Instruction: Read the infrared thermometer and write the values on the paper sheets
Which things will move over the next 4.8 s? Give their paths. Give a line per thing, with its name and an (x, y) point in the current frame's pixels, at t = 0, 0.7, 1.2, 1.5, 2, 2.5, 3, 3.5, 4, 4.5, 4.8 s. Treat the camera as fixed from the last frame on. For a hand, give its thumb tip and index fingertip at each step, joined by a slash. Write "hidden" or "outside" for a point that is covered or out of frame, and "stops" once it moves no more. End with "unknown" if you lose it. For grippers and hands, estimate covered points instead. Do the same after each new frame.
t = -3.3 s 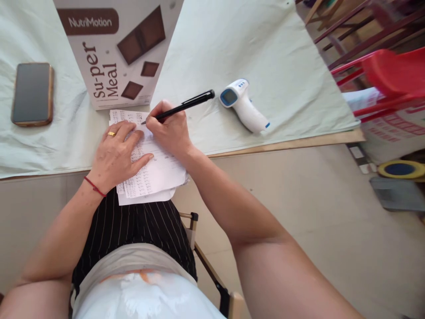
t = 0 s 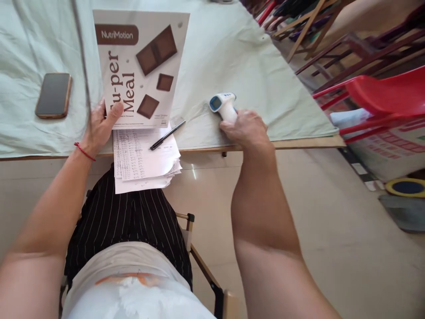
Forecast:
white and blue infrared thermometer: (226, 109) (167, 143) (155, 131) (157, 131) (155, 131) (154, 134) (157, 134) (156, 134) (156, 131) (157, 132) (156, 136)
left hand: (125, 105)/(128, 103) (127, 109)/(125, 101) (128, 111)/(125, 101) (130, 111)/(127, 100) (130, 112)/(126, 98) (131, 114)/(126, 97) (131, 113)/(125, 99) (131, 113)/(124, 99) (127, 109)/(124, 97) (128, 113)/(122, 98) (128, 112)/(119, 99)
right hand: (219, 125)/(233, 119) (150, 146)/(152, 140) (138, 131)/(143, 136) (139, 131)/(144, 141) (135, 128)/(143, 139) (133, 135)/(140, 139) (136, 131)/(143, 141) (135, 130)/(141, 139) (133, 134)/(141, 139) stops

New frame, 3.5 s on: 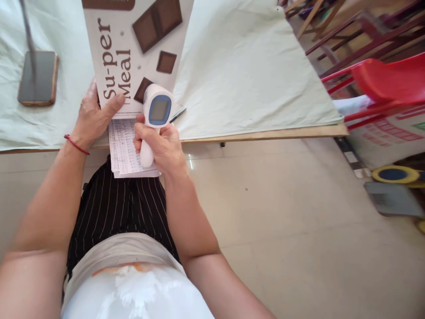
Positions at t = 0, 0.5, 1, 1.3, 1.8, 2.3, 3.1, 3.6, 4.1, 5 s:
white NutriMotion Su-per Meal box: (137, 50) (138, 51) (138, 51) (137, 54) (134, 54) (136, 56) (124, 51) (107, 56) (93, 60) (93, 60)
black pen: (176, 116) (176, 116) (176, 116) (176, 116) (176, 116) (176, 116) (176, 116) (176, 116) (165, 123) (160, 57)
white and blue infrared thermometer: (154, 122) (154, 121) (154, 121) (154, 125) (153, 122) (158, 127) (223, 108) (225, 107) (234, 114) (234, 114)
left hand: (125, 98)/(117, 82) (120, 93)/(117, 80) (122, 99)/(115, 80) (121, 97)/(111, 82) (128, 105)/(114, 87) (130, 104)/(117, 89) (118, 98)/(103, 82) unknown
right hand: (130, 119)/(137, 128) (128, 123)/(137, 128) (128, 122)/(140, 129) (130, 125)/(139, 132) (130, 125)/(139, 133) (130, 124)/(135, 128) (211, 121)/(217, 112) (218, 115)/(224, 110) (177, 118)/(165, 118) (141, 96)/(141, 92)

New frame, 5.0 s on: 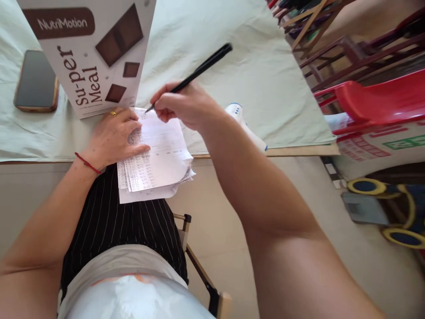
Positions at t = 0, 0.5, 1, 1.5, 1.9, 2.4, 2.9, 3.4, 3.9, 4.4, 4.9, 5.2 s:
white NutriMotion Su-per Meal box: (98, 62) (98, 62) (98, 62) (98, 62) (98, 62) (98, 62) (98, 62) (98, 62) (98, 62) (100, 60) (124, 70) (133, 84)
black pen: (189, 78) (175, 105) (173, 104) (173, 104) (174, 104) (175, 105) (177, 104) (178, 104) (182, 116) (175, 133) (178, 138) (185, 143)
white and blue infrared thermometer: (244, 127) (244, 127) (244, 127) (244, 127) (244, 127) (244, 127) (244, 127) (244, 127) (244, 127) (244, 127) (244, 127) (234, 124)
left hand: (147, 144)/(141, 132) (146, 145)/(139, 133) (148, 144)/(139, 135) (146, 145)/(138, 136) (147, 144)/(139, 136) (146, 146)/(138, 135) (146, 143)/(139, 136) (147, 144)/(140, 134) (149, 141)/(138, 133) (92, 109)/(42, 44) (114, 112)/(94, 76) (119, 121)/(110, 83)
right hand: (151, 107)/(153, 104) (151, 115)/(152, 120) (150, 118)/(151, 121) (149, 117)/(152, 122) (149, 115)/(153, 121) (148, 116)/(153, 121) (149, 114)/(154, 120) (148, 114)/(153, 120) (163, 108)/(158, 108) (170, 130)/(167, 117) (176, 129)/(173, 118) (230, 137)/(232, 127)

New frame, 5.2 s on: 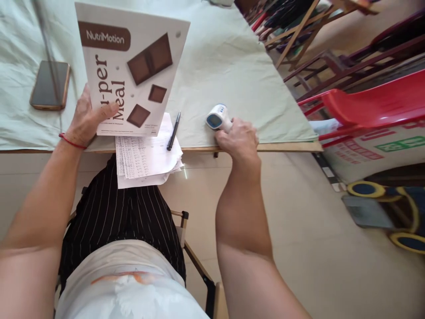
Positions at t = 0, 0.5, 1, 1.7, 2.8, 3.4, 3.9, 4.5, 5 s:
white NutriMotion Su-per Meal box: (130, 82) (129, 80) (132, 79) (131, 79) (132, 78) (130, 78) (129, 81) (108, 66) (101, 66)
white and blue infrared thermometer: (222, 122) (156, 157) (145, 142) (143, 141) (145, 139) (145, 138) (162, 137) (224, 114) (226, 119)
left hand: (119, 112)/(113, 84) (119, 113)/(113, 82) (117, 116)/(110, 88) (118, 117)/(110, 87) (119, 110)/(113, 87) (120, 107)/(113, 86) (118, 112)/(109, 81) (97, 96)/(63, 58) unknown
right hand: (219, 133)/(221, 125) (138, 170)/(143, 162) (123, 143)/(134, 149) (122, 144)/(131, 150) (123, 146)/(132, 152) (121, 147)/(130, 155) (137, 147)/(146, 152) (211, 124)/(219, 124) (188, 121)/(180, 114)

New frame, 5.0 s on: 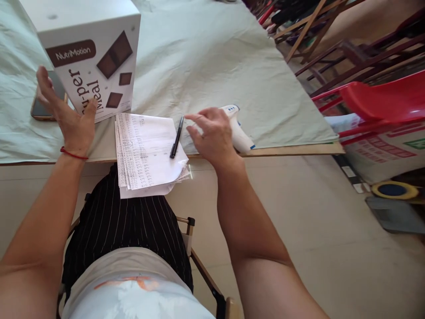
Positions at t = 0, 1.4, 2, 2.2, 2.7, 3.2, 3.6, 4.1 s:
black pen: (177, 137) (176, 113) (173, 115) (173, 115) (173, 114) (177, 113) stops
right hand: (192, 127)/(184, 119) (148, 120)/(151, 124) (147, 122)/(149, 125) (148, 122)/(150, 125) (147, 121)/(151, 125) (149, 120)/(152, 124) stops

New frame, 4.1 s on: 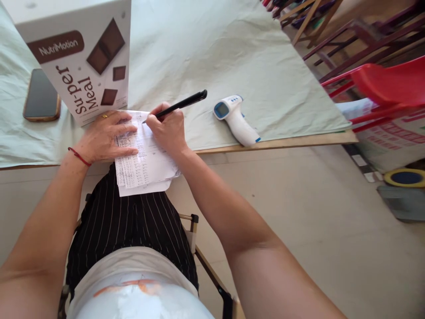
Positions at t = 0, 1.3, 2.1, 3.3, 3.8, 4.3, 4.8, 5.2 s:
white NutriMotion Su-per Meal box: (90, 72) (88, 71) (76, 53) (120, 81) (119, 87) (118, 84) (125, 86) (129, 87)
black pen: (175, 107) (167, 119) (159, 119) (175, 129) stops
white and blue infrared thermometer: (236, 121) (236, 121) (236, 121) (226, 116) (138, 164) (139, 154) (140, 147) (133, 148)
left hand: (137, 147)/(136, 133) (79, 111)/(39, 76) (72, 89)/(66, 87) (110, 125)/(92, 96) (111, 126)/(102, 97) (109, 123)/(101, 96) (114, 125)/(106, 103) (111, 128)/(103, 97)
right hand: (145, 114)/(151, 119) (154, 107)/(148, 97) (151, 109)/(147, 91) (218, 122)/(225, 123) (120, 168)/(127, 174) unknown

